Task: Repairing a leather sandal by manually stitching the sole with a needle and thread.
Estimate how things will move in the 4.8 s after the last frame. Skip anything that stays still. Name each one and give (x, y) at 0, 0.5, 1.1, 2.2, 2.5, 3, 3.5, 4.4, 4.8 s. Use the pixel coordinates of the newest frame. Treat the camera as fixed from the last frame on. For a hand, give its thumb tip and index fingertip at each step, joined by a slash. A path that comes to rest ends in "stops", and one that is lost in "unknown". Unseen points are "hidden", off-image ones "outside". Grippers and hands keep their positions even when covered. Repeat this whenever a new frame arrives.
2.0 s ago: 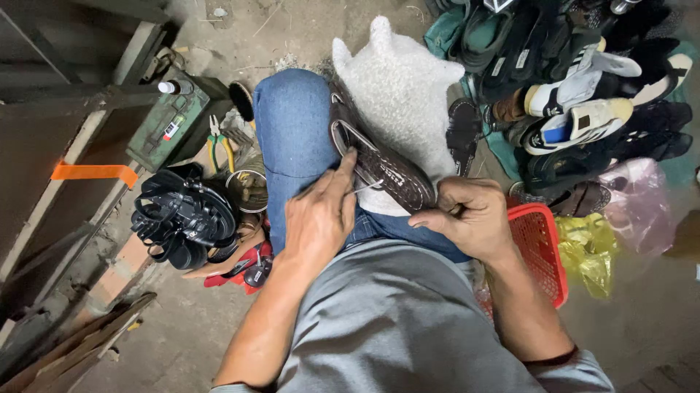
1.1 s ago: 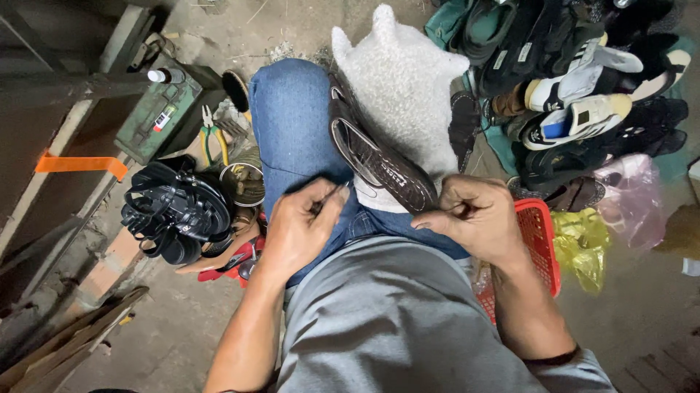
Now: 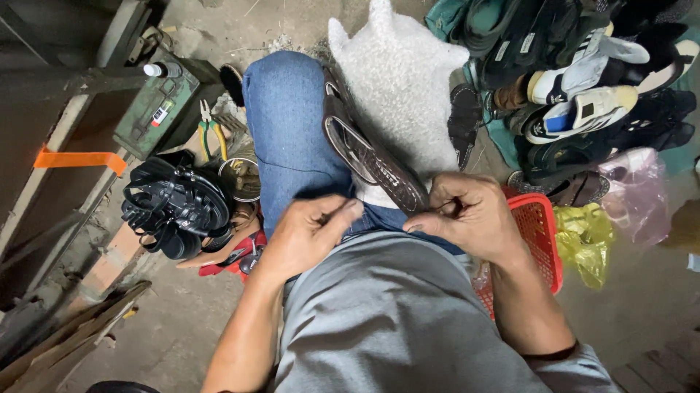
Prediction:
brown leather sandal: (372, 153) (372, 151) (369, 153) (350, 158) (348, 155) (372, 154) (379, 150) (420, 129) (417, 129)
stitching awl: (332, 215) (341, 190) (347, 190) (316, 197) (328, 207) (354, 212) (361, 212) (380, 209) (376, 169)
dark sewing thread: (297, 169) (296, 168) (293, 168) (268, 176) (280, 182) (430, 165) (295, 178) stops
left hand: (352, 210)/(357, 221) (357, 190)/(352, 205) (362, 189)/(357, 183) (327, 193)/(308, 154) (346, 202)/(352, 187) (368, 198)/(378, 177) (370, 201)/(383, 176) (383, 201)/(406, 180) (365, 200)/(370, 160)
right hand: (406, 224)/(444, 218) (404, 222)/(440, 216) (400, 228)/(436, 218) (379, 168)/(376, 146) (391, 177)/(393, 177) (508, 186)/(507, 212) (421, 236)/(417, 171) (469, 151)/(460, 161) (471, 153)/(466, 162)

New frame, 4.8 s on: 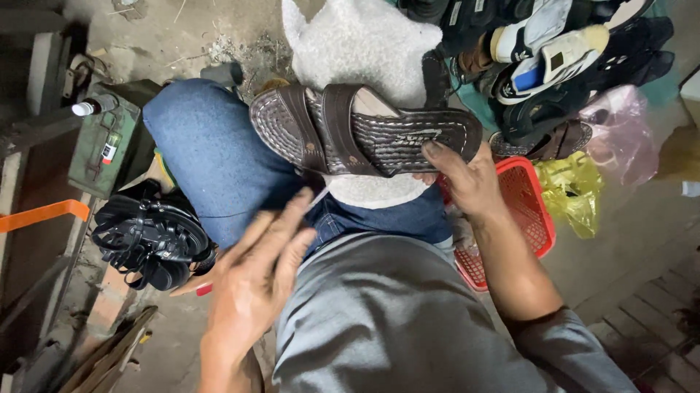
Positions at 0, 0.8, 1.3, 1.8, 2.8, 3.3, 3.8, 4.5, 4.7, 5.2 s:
brown leather sandal: (365, 132) (372, 135) (373, 136) (419, 172) (325, 164) (332, 196) (330, 176) (355, 150) (357, 145) (358, 143)
stitching awl: (315, 201) (361, 168) (346, 163) (324, 253) (247, 182) (215, 222) (250, 219) (287, 171) (300, 159) (305, 159)
left hand: (309, 237)/(306, 192) (344, 212)/(354, 172) (335, 212)/(341, 165) (340, 248)/(328, 216) (260, 203)/(277, 202) (206, 268)/(206, 224) (244, 244)/(246, 204) (270, 204)/(292, 171) (278, 202)/(298, 176) (286, 196)/(305, 170)
right hand: (425, 150)/(424, 158) (424, 155)/(419, 171) (424, 161)/(418, 166) (434, 157)/(421, 141) (377, 231)/(366, 208) (380, 246)/(376, 227) (375, 216)/(365, 204) (421, 170)/(436, 184) (426, 159)/(433, 170) (422, 160)/(430, 174)

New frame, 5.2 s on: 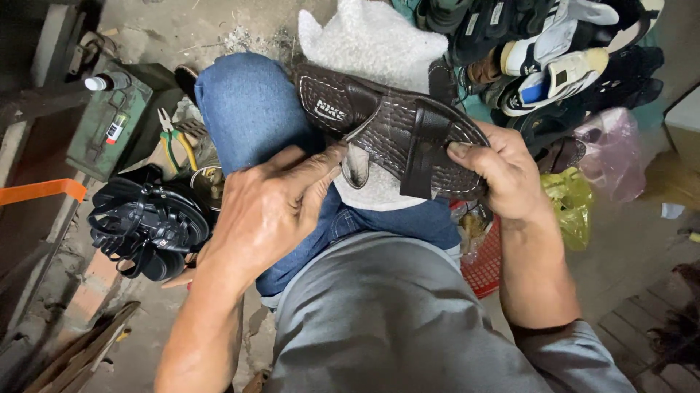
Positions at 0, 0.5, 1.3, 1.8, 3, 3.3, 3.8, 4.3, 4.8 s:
brown leather sandal: (392, 131) (390, 133) (372, 148) (355, 157) (317, 173) (315, 172) (305, 171) (321, 170) (319, 168)
stitching awl: (348, 139) (348, 141) (338, 145) (332, 150) (276, 166) (326, 142) (317, 139) (332, 135) (257, 173)
dark sewing thread: (294, 174) (294, 174) (294, 174) (294, 174) (390, 147) (365, 144) (372, 157) (414, 123) (404, 124)
left hand: (328, 173)/(345, 150) (330, 177)/(347, 156) (315, 197)/(336, 155) (319, 182)/(342, 151) (293, 176)/(270, 119) (288, 169)/(282, 100) (287, 181)/(271, 104) (291, 158)/(293, 94) (287, 183)/(244, 115)
right hand: (455, 151)/(461, 165) (454, 154)/(464, 167) (415, 194)/(416, 201) (389, 229)/(385, 162) (434, 109)/(442, 103) (367, 173)/(374, 171) (380, 184)/(369, 187) (347, 152)/(338, 126) (347, 149)/(329, 140)

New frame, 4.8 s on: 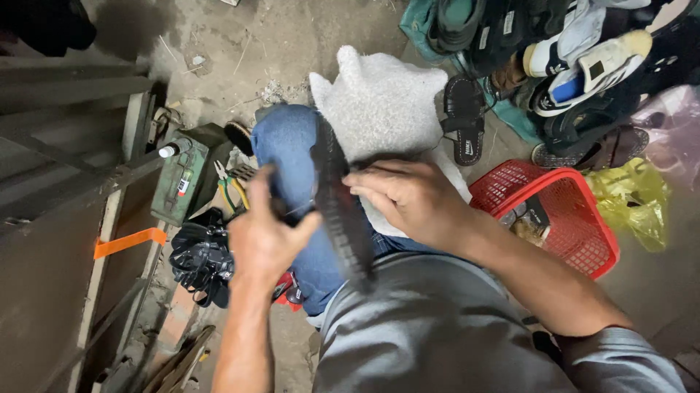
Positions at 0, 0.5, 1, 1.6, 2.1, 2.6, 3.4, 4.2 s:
brown leather sandal: (340, 203) (358, 196) (358, 194) (378, 185) (395, 184) (399, 173) (401, 164) (388, 184)
stitching awl: (291, 212) (295, 228) (291, 246) (296, 221) (348, 265) (346, 222) (370, 200) hidden
dark sewing thread: (410, 155) (370, 202) (310, 214) (320, 194) (300, 233) (277, 237) (277, 237) (406, 175)
left hand: (317, 217)/(275, 164) (318, 231)/(291, 222) (309, 240)/(294, 253) (317, 207)/(316, 181) (367, 258)/(374, 256) (336, 210)/(336, 226) (347, 186)/(346, 157) (190, 338)/(204, 354)
right hand: (359, 187)/(342, 181) (401, 219)/(380, 216) (345, 299)/(340, 228) (384, 266)/(378, 197) (417, 254)/(427, 222) (444, 237)/(460, 263) (451, 233)/(471, 257) (556, 111)/(563, 155)

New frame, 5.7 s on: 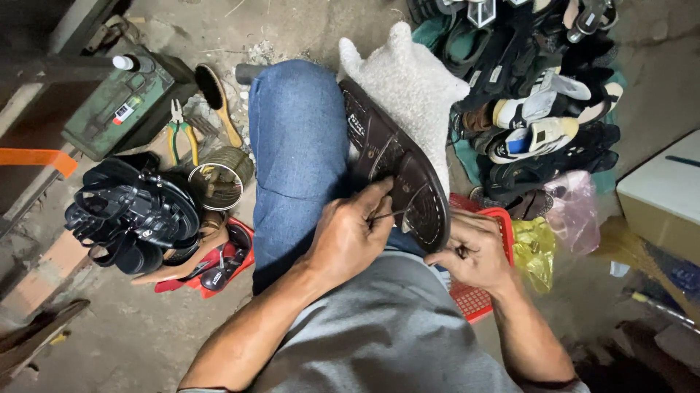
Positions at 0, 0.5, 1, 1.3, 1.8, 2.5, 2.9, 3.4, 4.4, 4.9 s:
brown leather sandal: (396, 164) (405, 152) (401, 159) (404, 156) (405, 156) (406, 153) (408, 154) (389, 176) (372, 167) (374, 166)
stitching awl: (383, 216) (386, 202) (391, 183) (370, 164) (396, 161) (396, 147) (397, 144) (384, 137) (371, 133) (340, 146)
left hand: (386, 204)/(395, 186) (337, 197)/(341, 205) (373, 215)/(391, 183) (358, 197)/(366, 162) (373, 213)/(396, 169) (375, 199)/(393, 158) (365, 202)/(390, 158) (356, 178)/(388, 146) (368, 162)/(374, 148) (372, 158)/(389, 161)
right hand: (425, 261)/(443, 252) (444, 186)/(444, 205) (441, 199)/(447, 218) (452, 189)/(452, 208) (454, 185)/(448, 191) (455, 180)/(453, 195) (455, 183)/(466, 210) (434, 207)/(418, 162) (415, 212)/(430, 150) (424, 207)/(439, 148)

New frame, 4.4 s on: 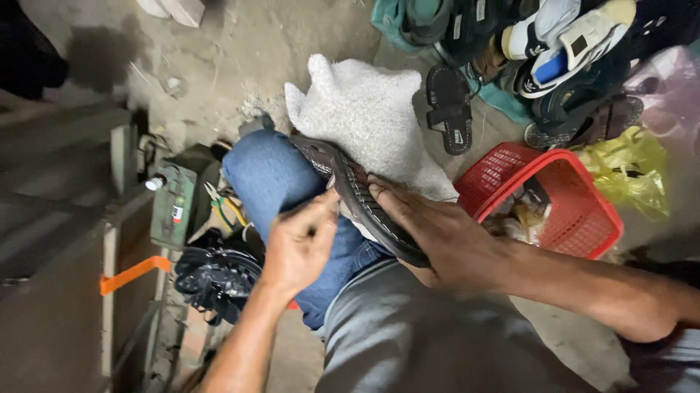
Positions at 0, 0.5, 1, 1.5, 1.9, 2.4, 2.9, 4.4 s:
brown leather sandal: (359, 199) (367, 207) (319, 227) (319, 235) (332, 237) (323, 233) (306, 236) (365, 235)
stitching awl: (329, 186) (302, 216) (272, 248) (327, 207) (328, 207) (328, 207) hidden (296, 303)
dark sewing thread: hidden hidden hidden hidden (425, 171) (353, 209) (428, 174) (311, 261)
left hand: (335, 216)/(340, 196) (336, 212)/(355, 207) (289, 233)/(276, 218) (292, 251)/(299, 241) (304, 231)/(306, 225) (302, 227)/(296, 238) (287, 240)/(276, 252) (297, 327)/(291, 301)
right hand: (395, 250)/(378, 193) (394, 249)/(377, 197) (403, 259)/(394, 216) (374, 251)/(372, 246) (347, 217)/(335, 210) (363, 213)/(335, 183) (362, 224)/(344, 203) (399, 266)/(372, 221)

